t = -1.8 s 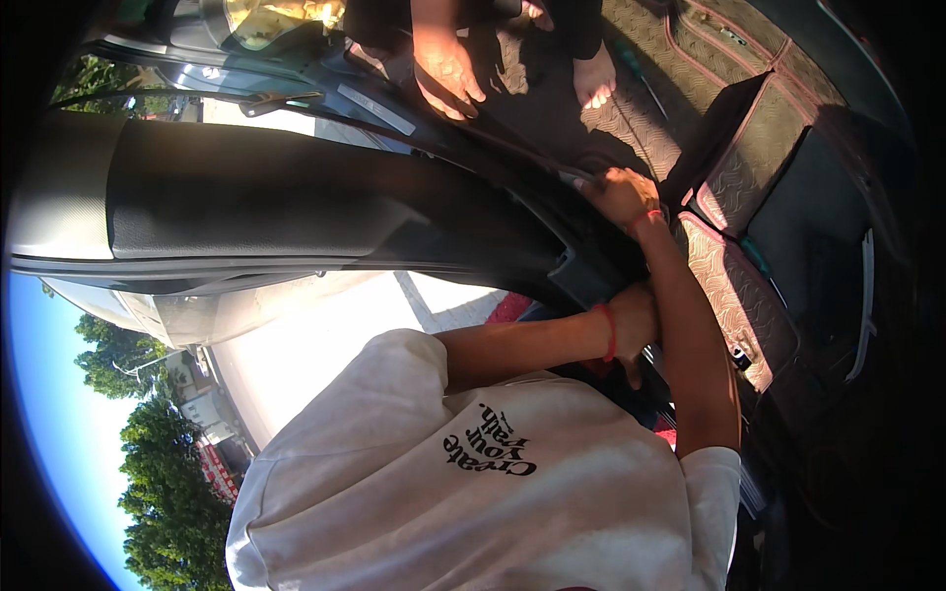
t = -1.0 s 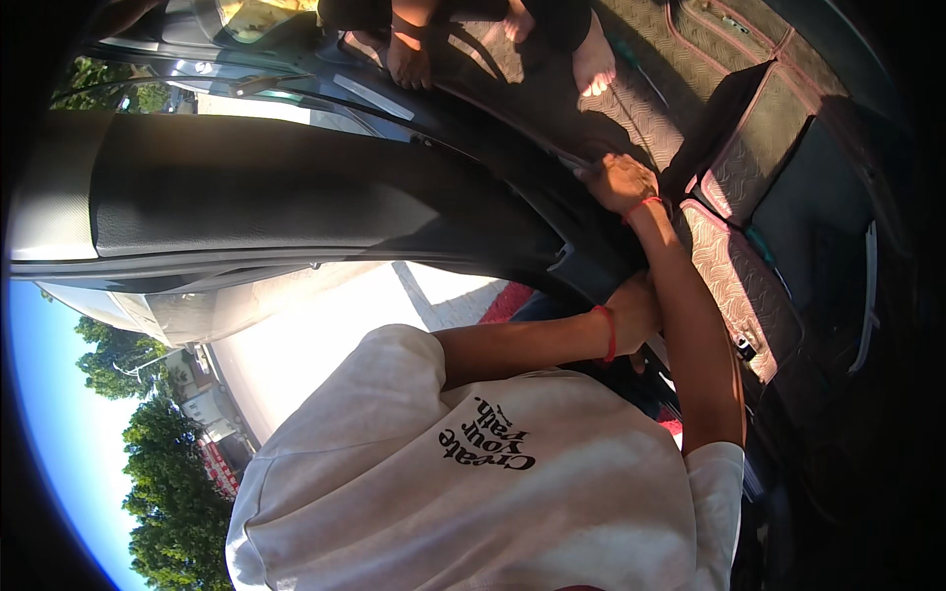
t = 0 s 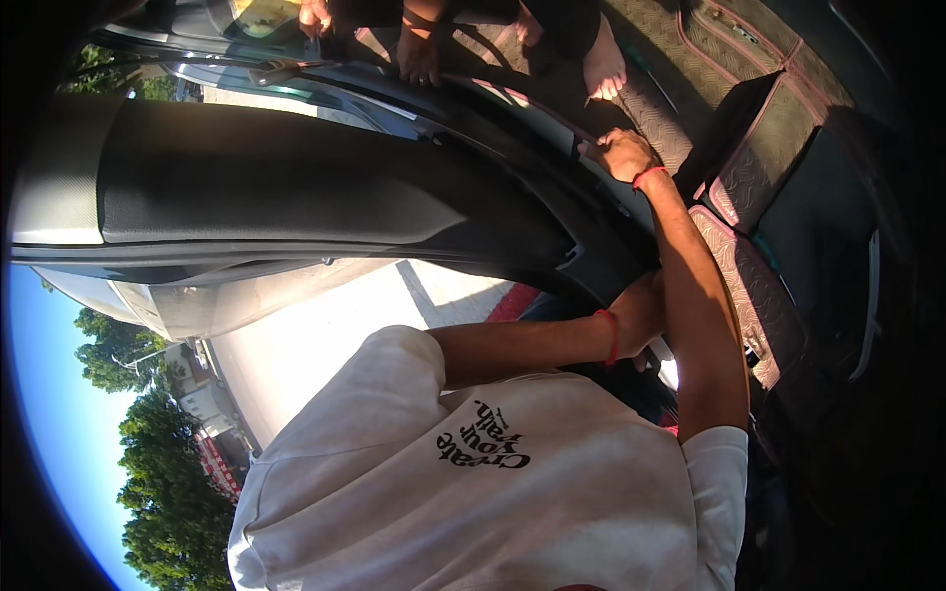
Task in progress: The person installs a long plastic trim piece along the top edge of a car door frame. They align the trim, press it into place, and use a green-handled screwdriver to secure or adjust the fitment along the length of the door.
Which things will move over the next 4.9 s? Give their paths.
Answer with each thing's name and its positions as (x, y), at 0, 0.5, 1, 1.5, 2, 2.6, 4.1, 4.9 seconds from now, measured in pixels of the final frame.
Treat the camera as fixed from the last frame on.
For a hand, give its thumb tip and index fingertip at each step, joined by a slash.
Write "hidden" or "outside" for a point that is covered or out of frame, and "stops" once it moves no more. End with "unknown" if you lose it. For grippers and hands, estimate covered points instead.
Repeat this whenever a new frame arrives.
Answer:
long dark plastic sill trim with silver Passat plate: (664, 362) (668, 369) (677, 372) (675, 363) (678, 346) (702, 360) (694, 376) (709, 383)
large brown quilted floor mat with pink edging: (661, 100) (656, 103) (665, 100) (670, 80) (679, 83) (644, 167) stops
left hand: (638, 359)/(674, 315) (641, 363)/(677, 317) (640, 361)/(664, 318) (647, 373)/(691, 329) (652, 356)/(683, 311) (654, 352)/(694, 311) (760, 397)/(762, 389) (689, 385)/(705, 365)
right hand: (579, 144)/(598, 148) (578, 149)/(599, 154) (609, 138)/(613, 138) (598, 141)/(609, 139) (605, 184)/(611, 163) (733, 414)/(755, 381) (695, 415)/(726, 390) (697, 415)/(738, 384)

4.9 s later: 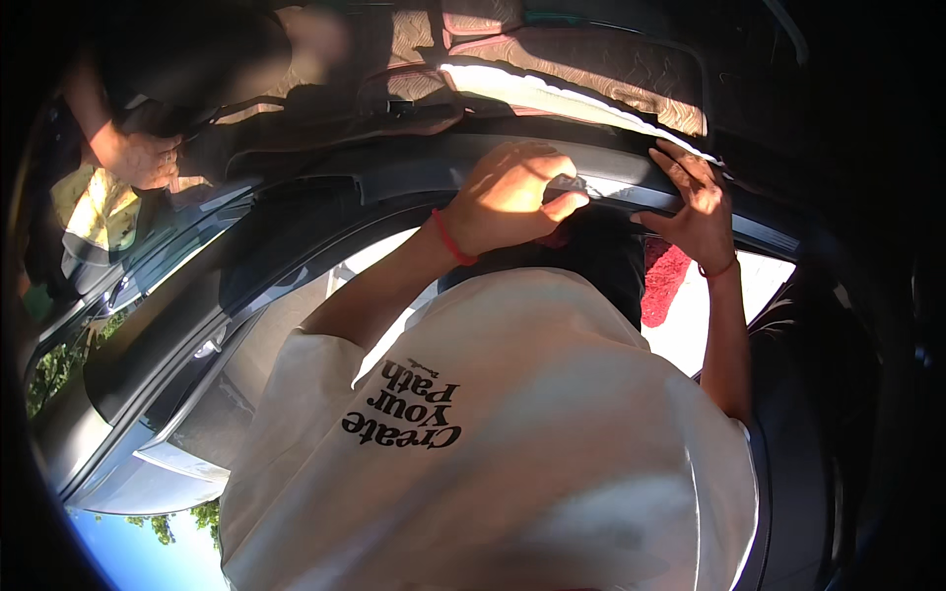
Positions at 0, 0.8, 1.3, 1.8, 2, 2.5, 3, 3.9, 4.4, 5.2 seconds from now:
long dark plastic sill trim with silver Passat plate: (613, 177) (577, 168) (599, 169) (575, 163) (568, 176) (531, 139) (573, 176) (560, 173) (554, 173) (542, 198)
left hand: (577, 198)/(578, 165) (533, 201)/(501, 134) (551, 199)/(525, 137) (569, 198)/(550, 142) (574, 187)/(570, 139) (577, 173)/(574, 134) (587, 201)/(585, 143) (582, 183)/(584, 143) (574, 188)/(552, 141) (584, 165)/(572, 126)
right hand: (645, 215)/(655, 153) (632, 204)/(613, 144) (664, 204)/(651, 142) (541, 167)/(533, 121) (364, 152)/(371, 127) (343, 166)/(342, 148) (452, 183)/(412, 131) (412, 194)/(395, 130) (387, 171)/(384, 138) (394, 153)/(396, 124)

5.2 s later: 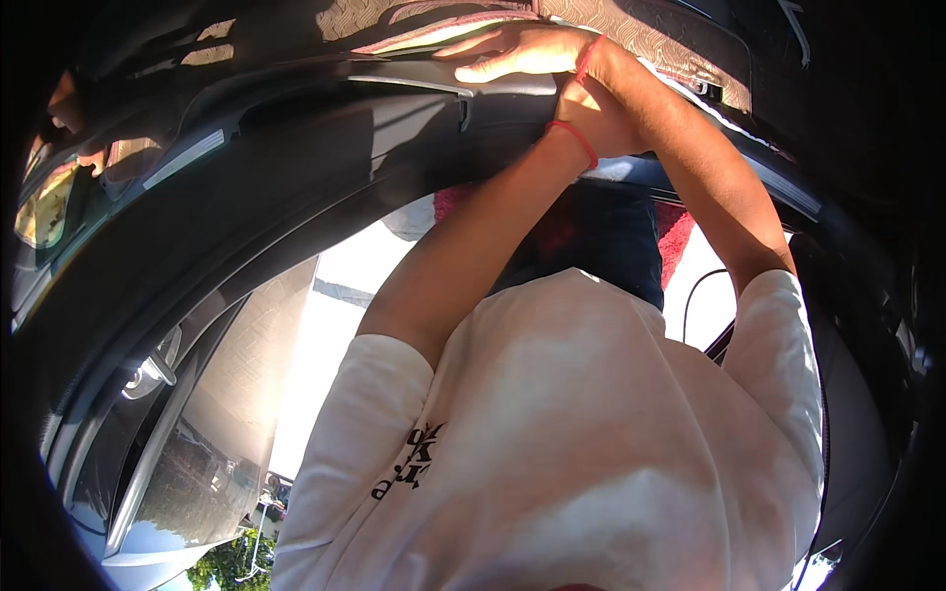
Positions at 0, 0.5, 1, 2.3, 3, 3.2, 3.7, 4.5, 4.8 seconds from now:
long dark plastic sill trim with silver Passat plate: (628, 160) (637, 123) (623, 131) (641, 141) (647, 148) (655, 153) (649, 118) (638, 114) (635, 111)
left hand: (663, 133)/(645, 95) (645, 129)/(622, 80) (644, 148)/(612, 98) (592, 102)/(581, 80) (588, 113)/(565, 110) (564, 138)/(554, 114) (452, 136)/(472, 93) (437, 174)/(402, 181) (435, 115)/(311, 181)
right hand: (458, 83)/(442, 60) (437, 73)/(405, 51) (427, 98)/(402, 86) (491, 103)/(475, 61) (495, 141)/(492, 88) (521, 158)/(513, 99) (456, 132)/(470, 96) (465, 130)/(475, 101) (494, 112)/(495, 83)

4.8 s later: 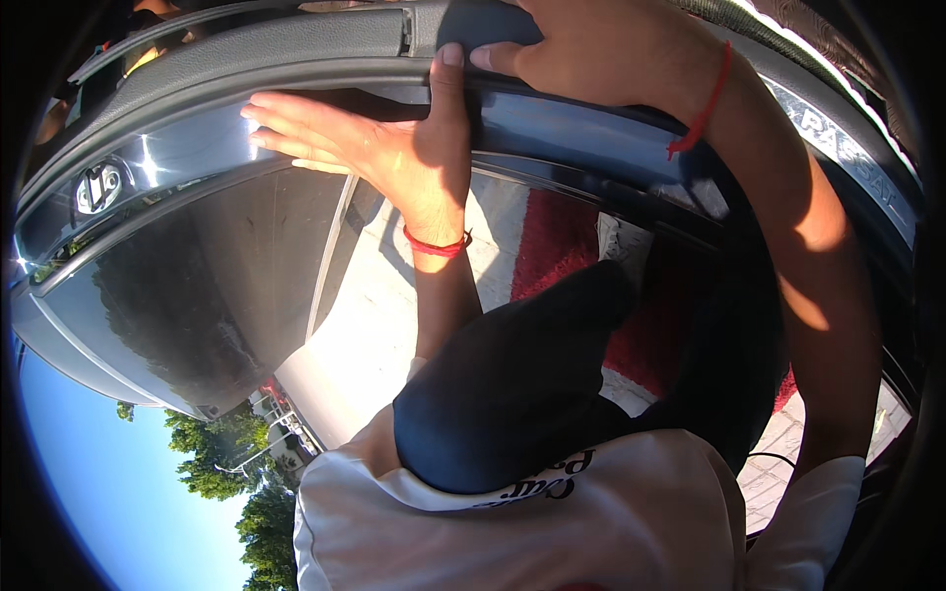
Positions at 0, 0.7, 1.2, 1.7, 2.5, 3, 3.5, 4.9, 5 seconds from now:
long dark plastic sill trim with silver Passat plate: (761, 92) (758, 93) (772, 85) (764, 82) (757, 108) (788, 119) (781, 109) (770, 113) (769, 112)
left hand: (463, 66)/(263, 101) (604, 12)/outside outside outside outside outside outside/(642, 1) (686, 1)/outside (686, 1)/outside
right hand: (503, 44)/(531, 21) outside outside outside (635, 34)/(635, 22) unknown

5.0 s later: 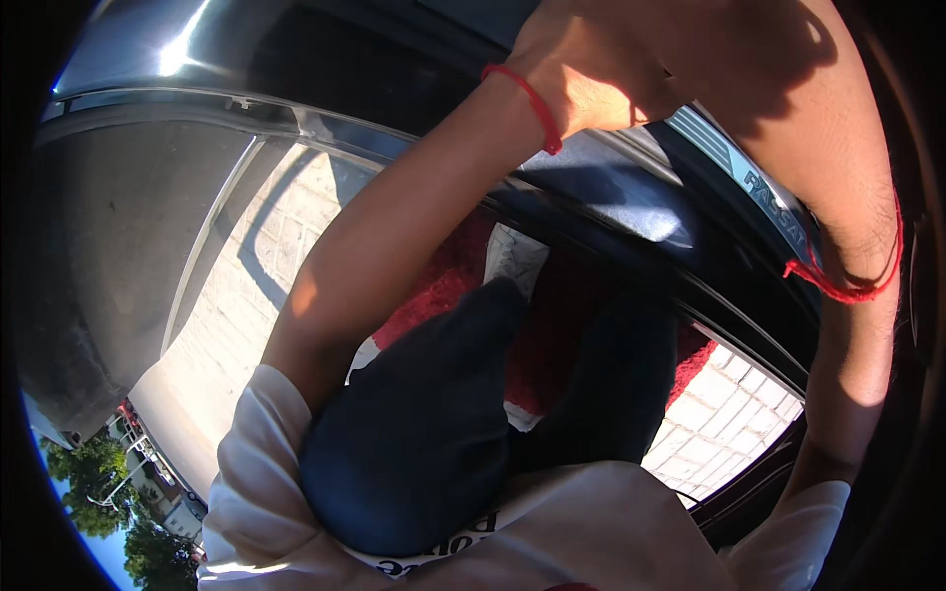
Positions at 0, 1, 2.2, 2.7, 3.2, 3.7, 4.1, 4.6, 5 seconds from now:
long dark plastic sill trim with silver Passat plate: (732, 163) (641, 121) (638, 140) (735, 164) (733, 153) (712, 197) (708, 182) (735, 172) (738, 172)
green-handled screwdriver: hidden outside (726, 32) stops
left hand: (699, 63)/(715, 50) outside (530, 100)/(544, 56) (597, 140)/(595, 33) (711, 126)/(653, 66) (705, 101)/(664, 104) (682, 128)/(673, 79) (547, 135)/(526, 3) (570, 156)/(551, 10)
right hand: outside outside (430, 29)/(503, 0) (748, 145)/(739, 157) (797, 225)/(821, 203) (787, 257)/(818, 246) (778, 244)/(813, 227) (784, 213)/(806, 211) (806, 207)/(797, 208)

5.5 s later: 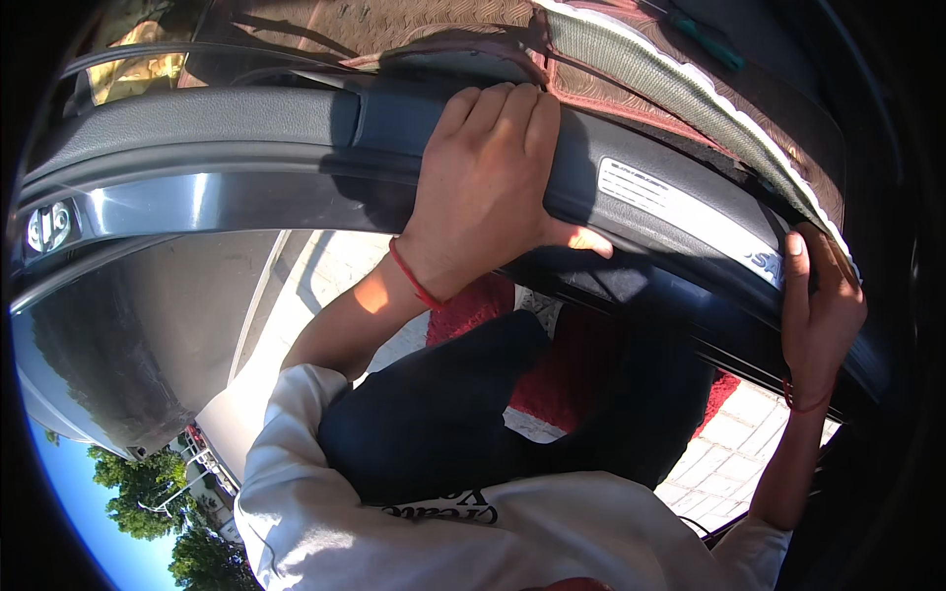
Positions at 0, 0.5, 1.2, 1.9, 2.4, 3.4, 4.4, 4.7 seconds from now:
long dark plastic sill trim with silver Passat plate: (695, 219) (672, 220) (692, 210) (703, 243) (718, 209) (694, 212) (543, 55) (701, 231)
large brown quilted floor mat with pink edging: (421, 24) (421, 24) (432, 16) outside stops
left hand: (584, 229)/(555, 105) (599, 239)/(563, 114) (599, 227)/(568, 121) (553, 206)/(516, 141) (614, 128)/(549, 100) (478, 197)/(455, 84) (443, 135)/(454, 117) (496, 184)/(449, 124)
right hand: (798, 240)/(801, 233) (761, 227)/(750, 204) outside (463, 150)/(479, 104) (751, 212)/(791, 224) (739, 236)/(794, 216) (278, 81)/(278, 103) (311, 82)/(323, 88)

